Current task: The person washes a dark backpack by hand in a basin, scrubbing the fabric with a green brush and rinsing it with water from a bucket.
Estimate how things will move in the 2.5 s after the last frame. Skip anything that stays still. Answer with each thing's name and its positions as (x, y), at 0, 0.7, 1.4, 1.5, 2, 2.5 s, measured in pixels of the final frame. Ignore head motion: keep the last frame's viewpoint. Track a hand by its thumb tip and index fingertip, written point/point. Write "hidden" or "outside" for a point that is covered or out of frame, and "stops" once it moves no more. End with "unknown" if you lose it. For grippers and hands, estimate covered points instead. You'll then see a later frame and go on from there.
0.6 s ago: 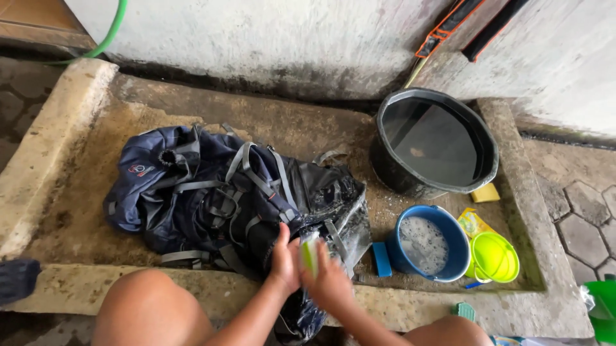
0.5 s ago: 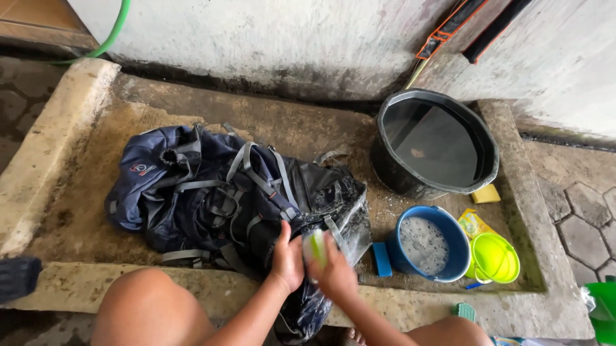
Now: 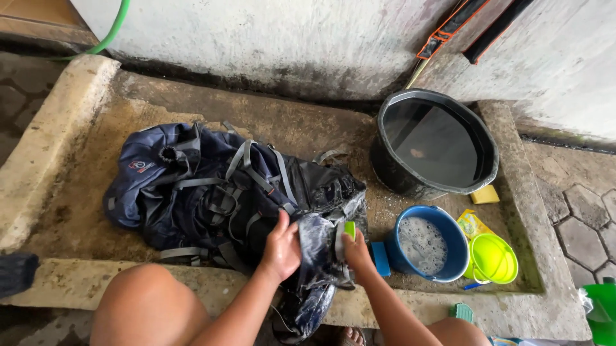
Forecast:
green scrub brush: (347, 235) (335, 229) (329, 232) (306, 248) (349, 229) (335, 227)
left hand: (283, 208)/(313, 215) (298, 222)/(329, 227) (280, 212)/(324, 219) (275, 208)/(317, 213) (308, 274)/(306, 266) (284, 212)/(316, 220)
right hand: (338, 234)/(351, 226) (325, 242)/(341, 222) (321, 240)/(339, 220) (305, 253)/(323, 228) (345, 234)/(355, 224) (323, 233)/(342, 210)

